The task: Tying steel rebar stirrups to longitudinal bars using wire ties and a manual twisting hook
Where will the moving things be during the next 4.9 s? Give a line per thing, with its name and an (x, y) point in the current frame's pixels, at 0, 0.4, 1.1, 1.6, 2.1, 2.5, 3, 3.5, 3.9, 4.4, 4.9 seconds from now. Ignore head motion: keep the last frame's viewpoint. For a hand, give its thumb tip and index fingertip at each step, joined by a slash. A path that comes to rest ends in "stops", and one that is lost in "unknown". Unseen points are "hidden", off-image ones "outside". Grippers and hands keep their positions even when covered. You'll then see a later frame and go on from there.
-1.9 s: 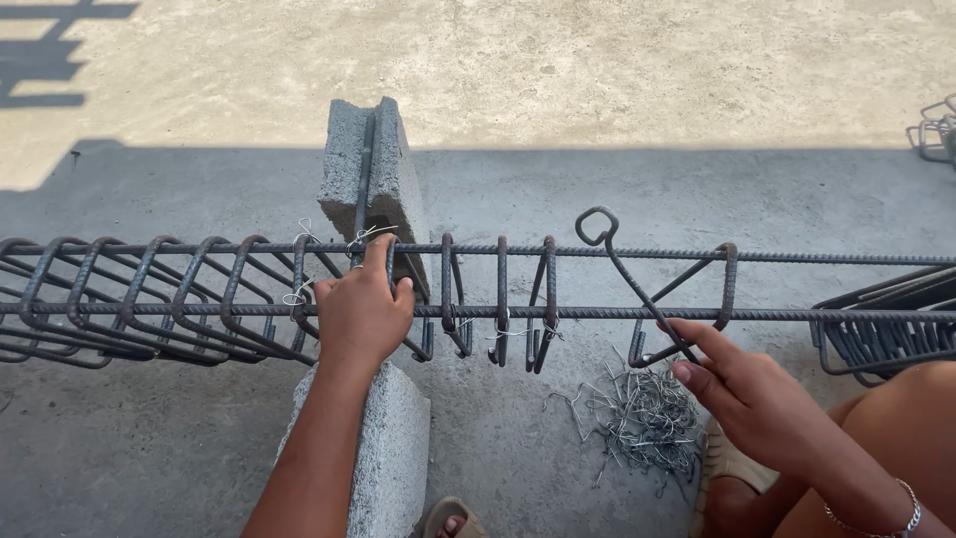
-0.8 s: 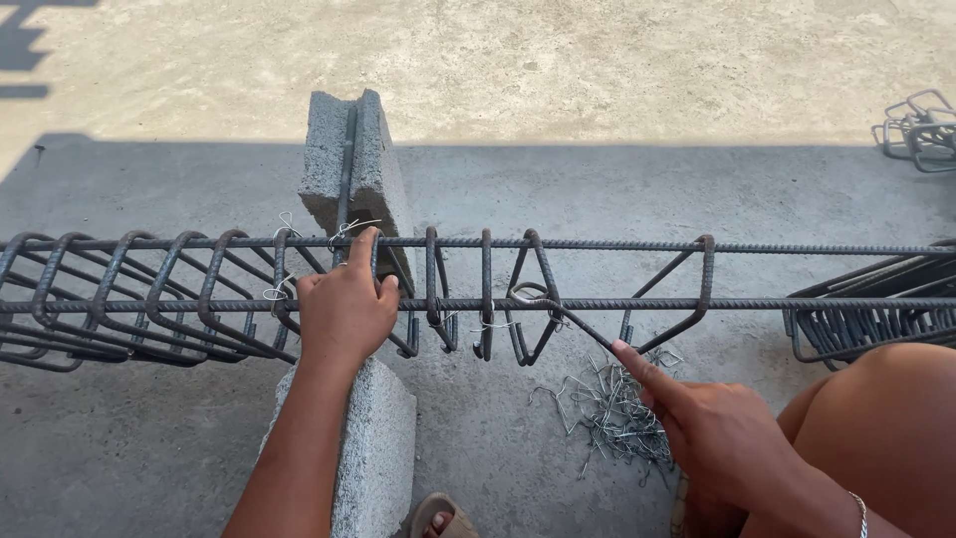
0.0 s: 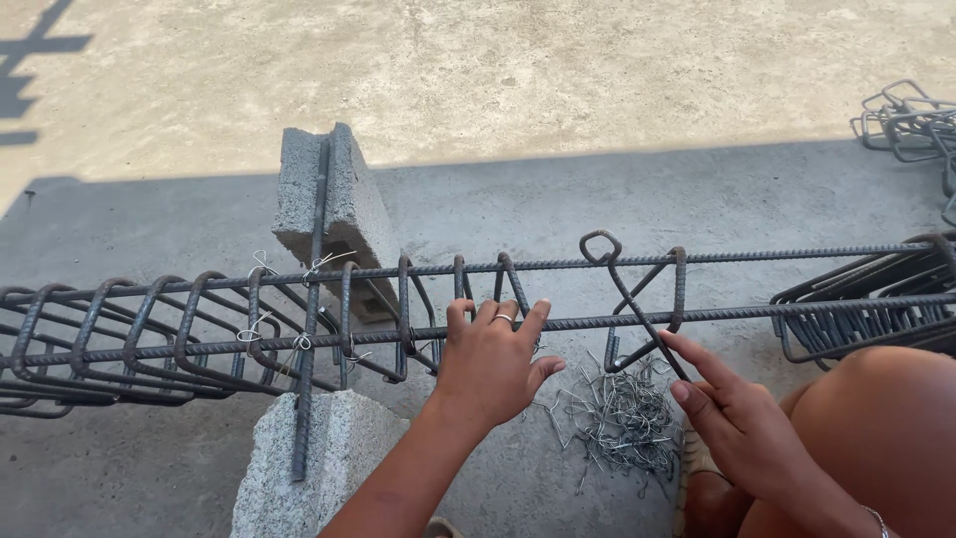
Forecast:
steel twisting hook with loop handle: (635, 306) (628, 317) (628, 319) (619, 318) (612, 322) (604, 327) (602, 333) (602, 336) (603, 335) (600, 338) (596, 343)
rectangular rebar stirrup: (517, 293) (522, 288) (526, 291) (526, 310) stops
rectangular rebar stirrup: (462, 279) (462, 279) (462, 279) (463, 311) (463, 314) (464, 309) stops
left hand: (560, 358)/(542, 300) (548, 344)/(541, 301) (531, 343)/(530, 292) (441, 343)/(447, 315) (459, 338)/(452, 313) (470, 330)/(448, 286) (477, 334)/(479, 293) (475, 351)/(479, 292) (481, 348)/(477, 293) (480, 346)/(478, 296) (381, 292)/(390, 267)
right hand: (680, 389)/(663, 334) (674, 394)/(656, 341) (672, 398)/(655, 344) (669, 399)/(652, 346) (660, 401)/(644, 350) (656, 408)/(639, 354) (653, 412)/(636, 357) (654, 413)/(637, 360) (655, 415)/(638, 361) (651, 418)/(635, 365) (645, 418)/(629, 366)

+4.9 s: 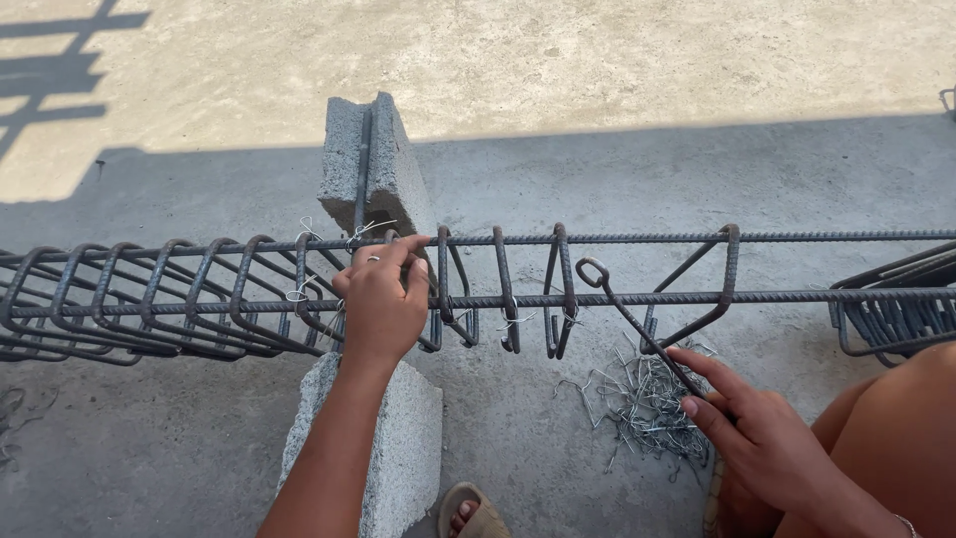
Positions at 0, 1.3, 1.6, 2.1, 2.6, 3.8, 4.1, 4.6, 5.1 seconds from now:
steel twisting hook with loop handle: (636, 326) (635, 336) (671, 299) (611, 265) (612, 265) (910, 91) (845, 157) (824, 162) (823, 158)
left hand: (420, 268)/(428, 243) (448, 277)/(430, 241) (453, 274)/(431, 241) (462, 279)/(447, 239) (537, 310)/(507, 244) (422, 251)/(422, 225) (444, 265)/(441, 237) (469, 278)/(447, 240) (465, 280)/(454, 243)
right hand: (687, 404)/(672, 350) (679, 420)/(665, 372) (722, 371)/(696, 359) (671, 281)/(643, 255) (664, 277)/(636, 259) (894, 141)/(854, 138) (870, 167)/(845, 164) (842, 169)/(820, 168) (839, 169)/(820, 167)

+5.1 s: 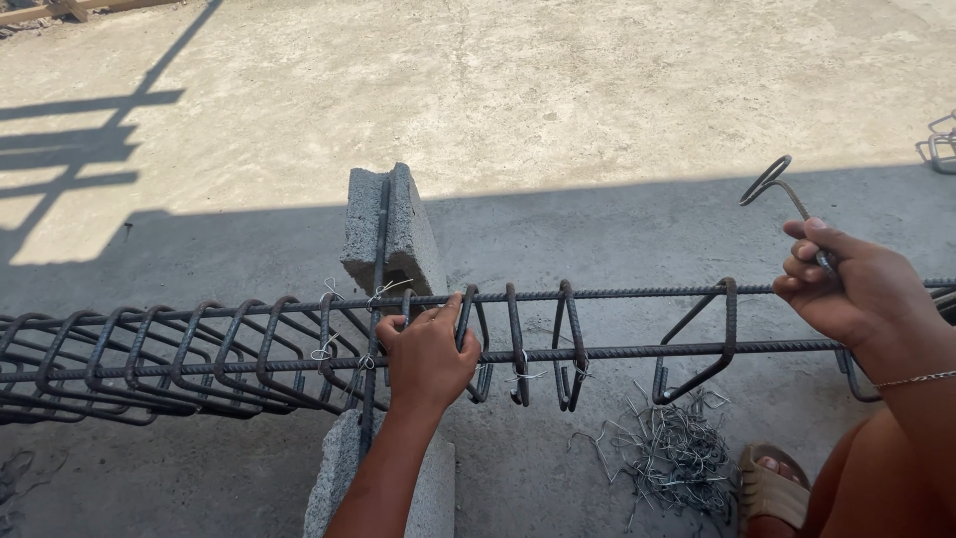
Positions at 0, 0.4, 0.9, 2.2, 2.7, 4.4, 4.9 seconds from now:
steel twisting hook with loop handle: (802, 214) (800, 211) (797, 206) (853, 243) (941, 260) hidden hidden
left hand: (467, 330)/(456, 294) (469, 314)/(455, 292) (464, 308)/(452, 286) (466, 315)/(451, 287) (467, 352)/(473, 333) (674, 503)/(673, 474) (627, 452)/(616, 436)
right hand: (818, 224)/(800, 221) (814, 221)/(794, 221) (813, 212)/(792, 212) (858, 239)/(834, 238) (943, 229)/(907, 212) unknown

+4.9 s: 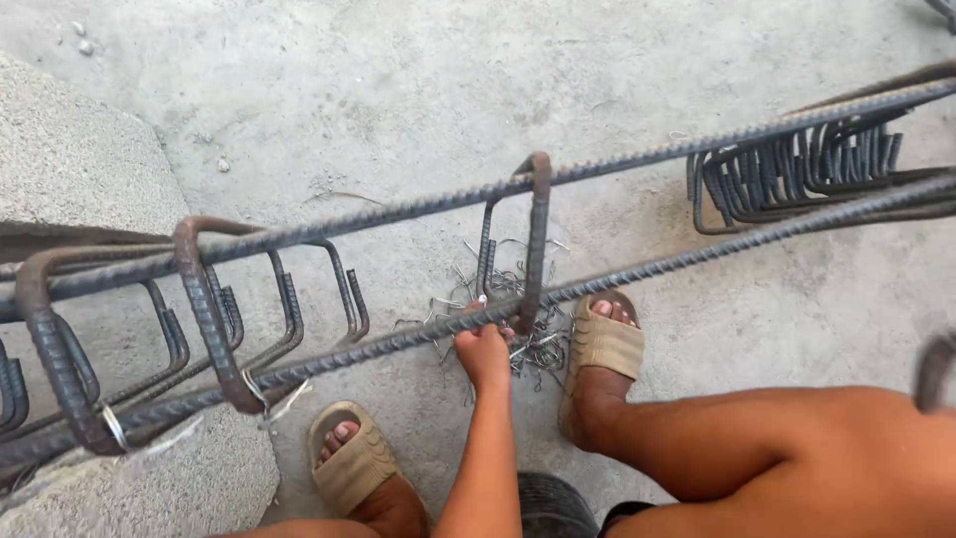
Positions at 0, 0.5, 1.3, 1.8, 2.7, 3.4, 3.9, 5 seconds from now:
steel twisting hook with loop handle: hidden hidden (619, 119) (696, 42) (613, 81) (631, 108) (667, 144) (667, 144)
thin silver tie wire: hidden (492, 305) (509, 320) (532, 317) (521, 318) (570, 364) (521, 269) (467, 202)
left hand: (496, 321)/(488, 306) (487, 304)/(494, 292) (505, 315)/(508, 298) (529, 317)/(536, 308) (525, 320)/(521, 303) (572, 353)/(579, 340) (483, 194)/(513, 187) unknown

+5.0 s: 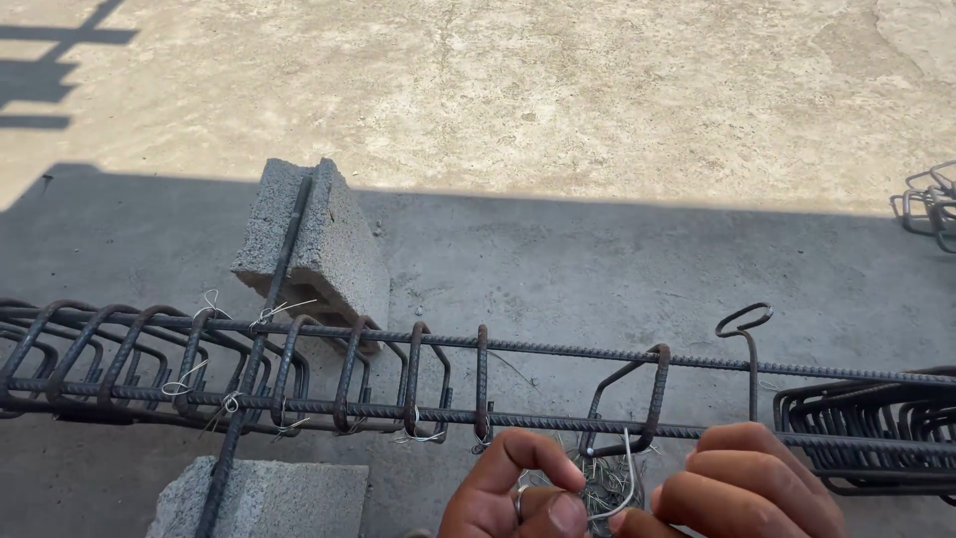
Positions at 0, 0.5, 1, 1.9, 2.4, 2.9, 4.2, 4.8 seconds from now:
thin silver tie wire: (620, 496) (572, 491) (590, 502) outside outside outside outside outside
right hand: (620, 501)/(662, 483) outside/(593, 533) (597, 513)/(619, 519) outside outside outside outside outside

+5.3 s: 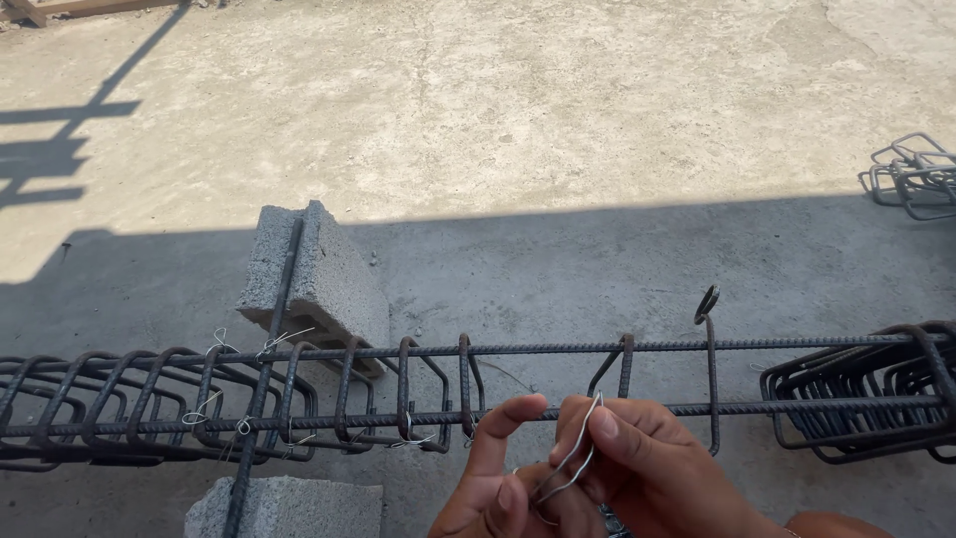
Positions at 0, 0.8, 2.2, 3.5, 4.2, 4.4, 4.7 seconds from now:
thin silver tie wire: (572, 463) (561, 467) (564, 461) (497, 472) (504, 462) (493, 459) (463, 431)
left hand: (522, 469)/(543, 402) (516, 454)/(534, 475) (542, 466)/(569, 444) (493, 436)/(508, 422) (456, 405)/(499, 436) (423, 397)/(470, 415) (424, 397)/(463, 389)
right hand: (597, 417)/(558, 466) (597, 382)/(592, 449) (591, 469)/(579, 453) (524, 510)/(499, 506) (529, 499)/(498, 445) (533, 484)/(517, 457) (490, 479)/(483, 466)

